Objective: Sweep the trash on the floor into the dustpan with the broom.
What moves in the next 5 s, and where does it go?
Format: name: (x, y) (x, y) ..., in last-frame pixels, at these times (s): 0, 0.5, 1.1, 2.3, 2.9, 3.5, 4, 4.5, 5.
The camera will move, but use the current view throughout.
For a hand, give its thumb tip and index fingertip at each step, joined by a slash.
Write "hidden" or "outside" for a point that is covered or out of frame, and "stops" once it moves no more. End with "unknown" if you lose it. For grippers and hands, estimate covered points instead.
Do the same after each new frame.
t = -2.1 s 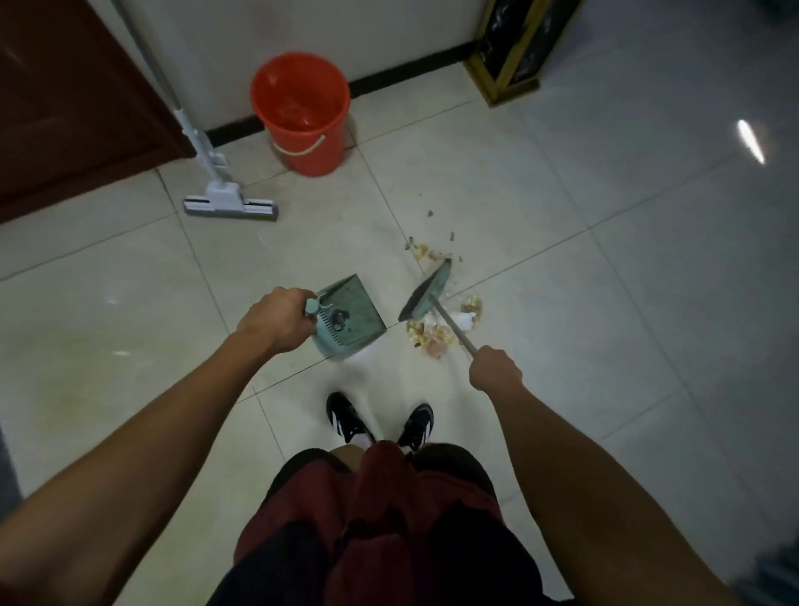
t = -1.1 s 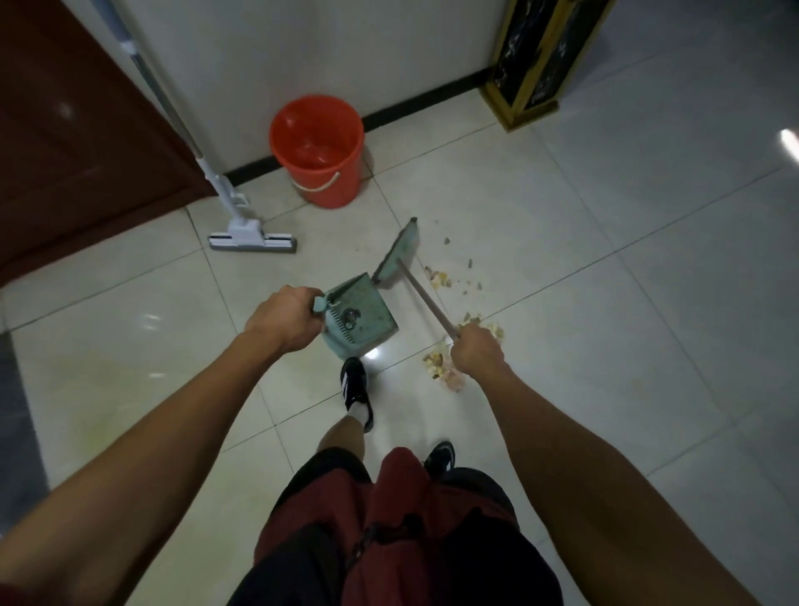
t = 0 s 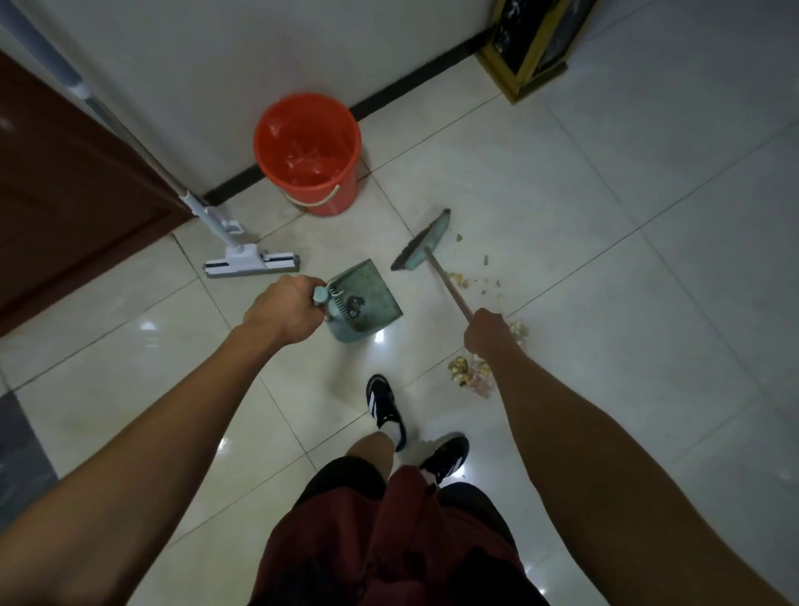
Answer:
green broom with yellow handle tip: (427, 250) (522, 339) (567, 350) (466, 184) (514, 339) (556, 345) (553, 325) (557, 345) (567, 378)
green long-handled dustpan: (360, 302) (452, 358) (497, 375) (404, 207) (441, 299) (468, 309) (494, 251) (487, 269) (471, 291)
pile of paper and food scraps: (474, 370) (488, 359) (497, 346) (497, 346) (489, 360) (490, 363) (497, 344) (501, 348) (504, 360)
left hand: (322, 309)/(323, 309) (412, 355)/(415, 356) (460, 364)/(463, 360) (369, 192)/(369, 195) (412, 275)/(415, 276) (448, 278)/(453, 280) (478, 216)/(479, 220) (477, 234)/(483, 244) (462, 254)/(467, 262)
right hand: (476, 331)/(479, 326) (545, 445)/(545, 441) (578, 463)/(573, 458) (472, 283)/(476, 283) (482, 436)/(482, 432) (486, 438)/(479, 431) (460, 371)/(454, 371) (448, 392)/(445, 389) (438, 417)/(444, 414)

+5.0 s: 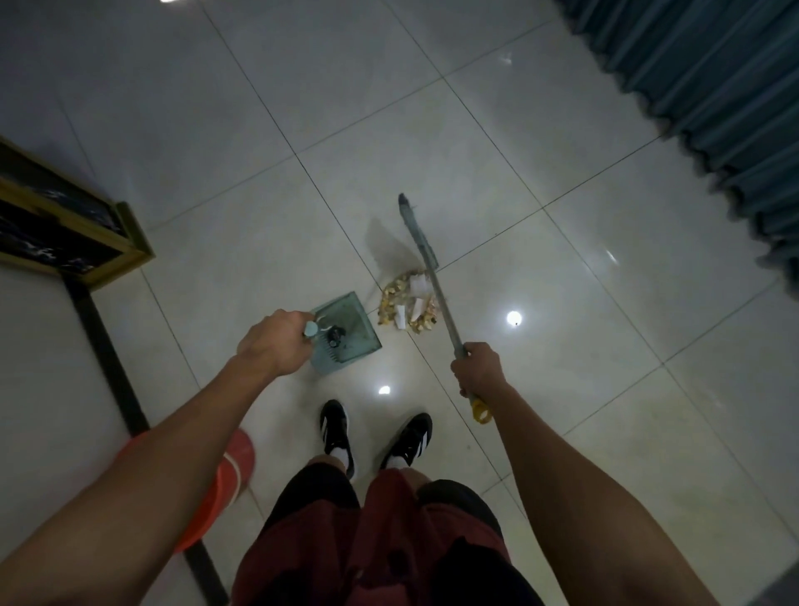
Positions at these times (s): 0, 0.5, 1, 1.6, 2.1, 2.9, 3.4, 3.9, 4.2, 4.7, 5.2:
green broom with yellow handle tip: (424, 250) (439, 271) (391, 294) (351, 322) (323, 282) (286, 253) (311, 292) (321, 307) (307, 332) (359, 342) (379, 326)
green long-handled dustpan: (342, 332) (330, 319) (319, 322) (318, 332) (285, 345) (234, 331) (238, 338) (238, 369) (241, 380) (282, 386) (292, 388)
pile of paper and food scraps: (408, 302) (400, 290) (369, 304) (339, 332) (312, 336) (254, 327) (257, 334) (258, 360) (261, 371) (297, 378) (309, 379)
left hand: (305, 341)/(313, 335) (294, 324)/(297, 321) (285, 326)/(284, 325) (293, 336)/(291, 335) (249, 350)/(251, 351) (190, 339)/(192, 341) (197, 344)/(199, 345) (202, 379)/(203, 377) (198, 390)/(206, 385) (244, 393)/(246, 390) (249, 395)/(251, 397)
right hand: (459, 366)/(457, 360) (463, 361)/(469, 353) (411, 396)/(415, 386) (389, 424)/(387, 415) (384, 399)/(393, 369) (328, 333)/(332, 332) (352, 391)/(359, 388) (379, 410)/(381, 400) (372, 415)/(376, 411) (413, 439)/(412, 432) (413, 425)/(414, 421)

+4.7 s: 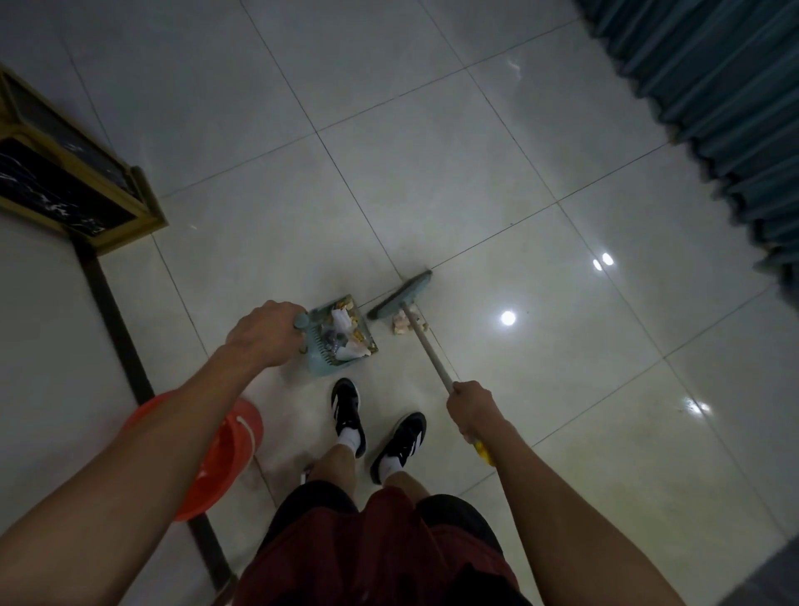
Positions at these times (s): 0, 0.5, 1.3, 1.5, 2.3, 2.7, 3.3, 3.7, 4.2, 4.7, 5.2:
green broom with yellow handle tip: (404, 302) (424, 289) (436, 262) (438, 276) (355, 307) (342, 289) (352, 239) (356, 203) (361, 247) (411, 311) (436, 288)
green long-handled dustpan: (337, 335) (346, 339) (336, 326) (336, 322) (326, 319) (304, 321) (276, 306) (319, 274) (345, 322) (409, 363) (471, 354)
pile of paper and food scraps: (347, 331) (358, 334) (347, 322) (349, 318) (334, 316) (312, 316) (279, 299) (320, 265) (341, 312) (404, 352) (462, 347)
left hand: (300, 339)/(303, 336) (304, 342)/(307, 344) (303, 325)/(303, 322) (303, 324)/(301, 320) (295, 319)/(296, 318) (269, 327)/(267, 327) (242, 319)/(246, 314) (275, 304)/(277, 305) (324, 370)/(326, 368) (411, 418)/(408, 412) (479, 408)/(477, 405)
right hand: (458, 397)/(454, 393) (456, 386)/(454, 384) (457, 385)/(460, 367) (464, 384)/(470, 373) (402, 423)/(406, 400) (415, 417)/(416, 393) (437, 341)/(435, 330) (448, 259)/(450, 259) (455, 264)/(450, 261) (513, 304)/(503, 298) (519, 252)/(517, 255)

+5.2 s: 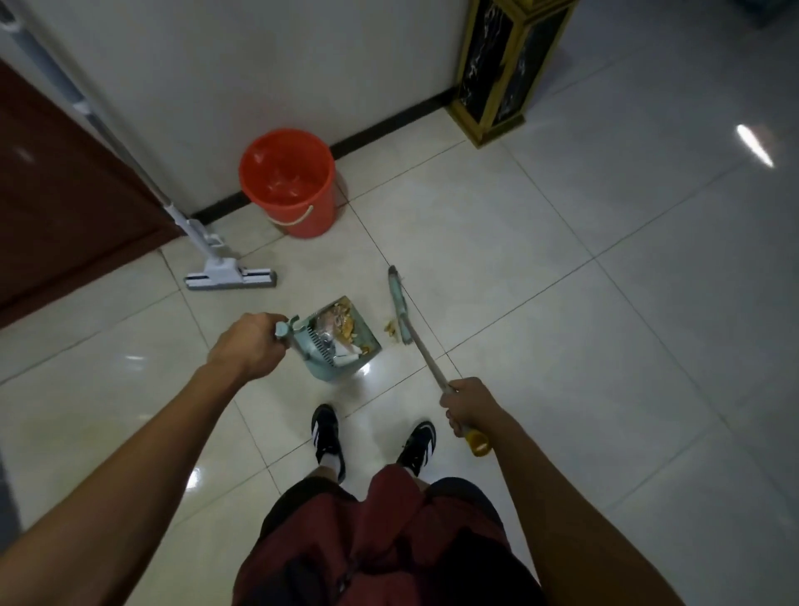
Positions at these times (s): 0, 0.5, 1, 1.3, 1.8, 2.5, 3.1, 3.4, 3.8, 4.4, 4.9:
green broom with yellow handle tip: (402, 312) (372, 302) (379, 338) (387, 310) (400, 311) (332, 343) (336, 339) (321, 356) (295, 377) (306, 363) (266, 393)
green long-handled dustpan: (336, 340) (326, 372) (315, 389) (320, 381) (328, 366) (310, 378) (278, 397) (278, 400) (270, 410) (254, 418) (248, 427)
pile of paper and food scraps: (342, 331) (334, 361) (322, 384) (327, 375) (333, 361) (315, 371) (286, 390) (285, 391) (276, 401) (261, 408) (251, 419)
left hand: (283, 341)/(287, 342) (276, 387)/(280, 385) (268, 396)/(275, 397) (279, 385)/(286, 383) (287, 367)/(291, 368) (279, 367)/(284, 361) (243, 397)/(243, 398) (244, 401)/(247, 399) (235, 403)/(237, 399) (210, 416)/(213, 415) (210, 419)/(215, 417)
right hand: (447, 402)/(443, 399) (415, 373)/(414, 373) (415, 429)/(418, 433) (431, 426)/(427, 421) (445, 420)/(448, 401) (428, 460)/(419, 446) (408, 439)/(410, 426) (397, 453)/(398, 444) (399, 479)/(393, 467) (371, 449)/(374, 447) (351, 469)/(349, 475)

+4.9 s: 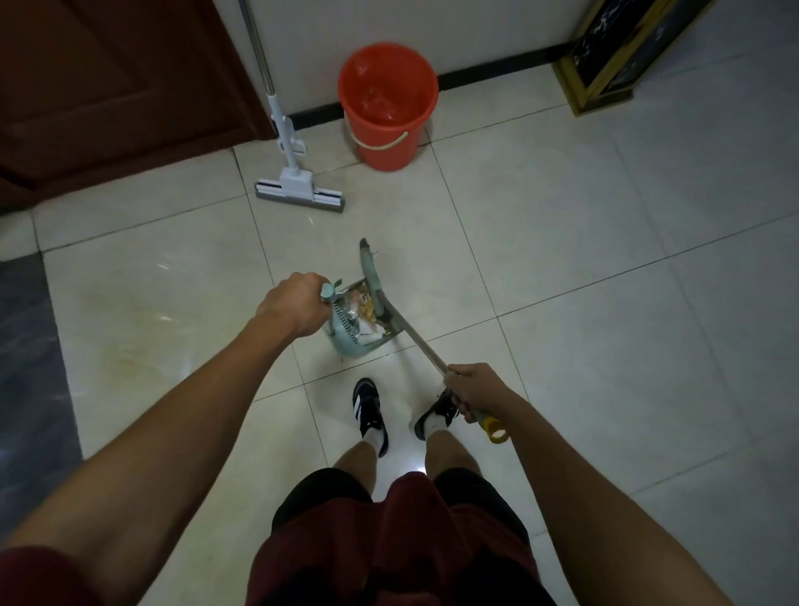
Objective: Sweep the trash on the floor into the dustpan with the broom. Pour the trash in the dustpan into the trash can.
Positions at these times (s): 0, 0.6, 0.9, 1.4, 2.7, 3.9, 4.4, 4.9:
green broom with yellow handle tip: (377, 292) (380, 276) (356, 286) (441, 218) (554, 48) outside (573, 16) (575, 27)
green long-handled dustpan: (360, 320) (341, 324) (338, 323) (388, 272) outside outside outside outside
pile of paper and food scraps: (363, 312) (349, 314) (344, 313) (395, 261) outside outside outside (395, 124)
left hand: (326, 303)/(330, 303) (293, 318)/(299, 316) (298, 311)/(301, 311) (333, 265)/(338, 268) outside outside (521, 61)/(513, 59) (536, 54)/(524, 50)
right hand: (452, 383)/(447, 389) (443, 367)/(443, 363) (435, 378)/(430, 383) (501, 337)/(497, 319) (589, 162)/(580, 160) (589, 102)/(580, 105) (608, 112)/(604, 111) (611, 122)/(607, 121)

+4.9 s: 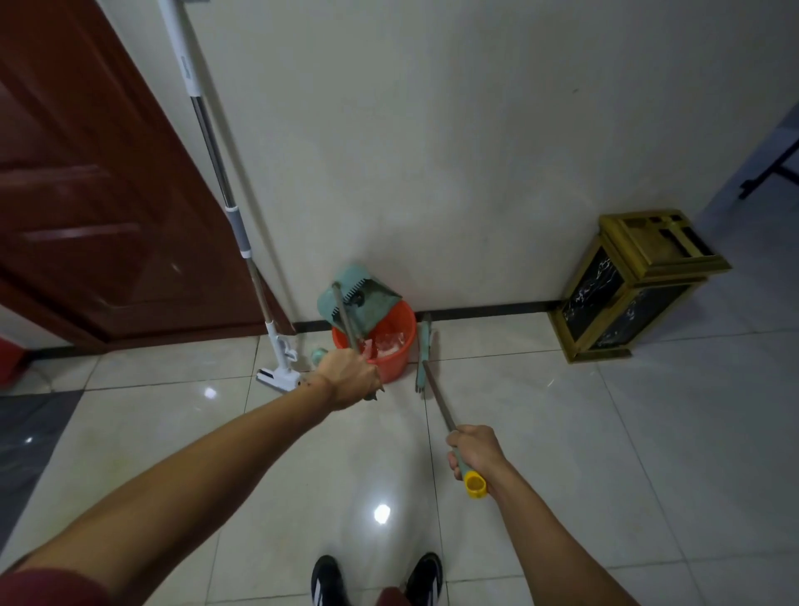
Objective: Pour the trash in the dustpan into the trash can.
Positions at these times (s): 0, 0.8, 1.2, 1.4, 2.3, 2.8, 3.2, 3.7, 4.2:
green broom with yellow handle tip: (424, 360) (387, 400) (330, 494) (288, 550) (221, 549) outside (240, 570) (247, 583) outside
green long-handled dustpan: (357, 304) (299, 344) (210, 487) (154, 584) outside outside outside outside outside
left hand: (366, 386)/(363, 377) (275, 404)/(296, 388) (167, 571)/(191, 526) outside outside outside outside outside outside
right hand: (453, 446)/(448, 444) (422, 488)/(418, 489) (368, 593)/(368, 591) outside outside outside outside outside outside

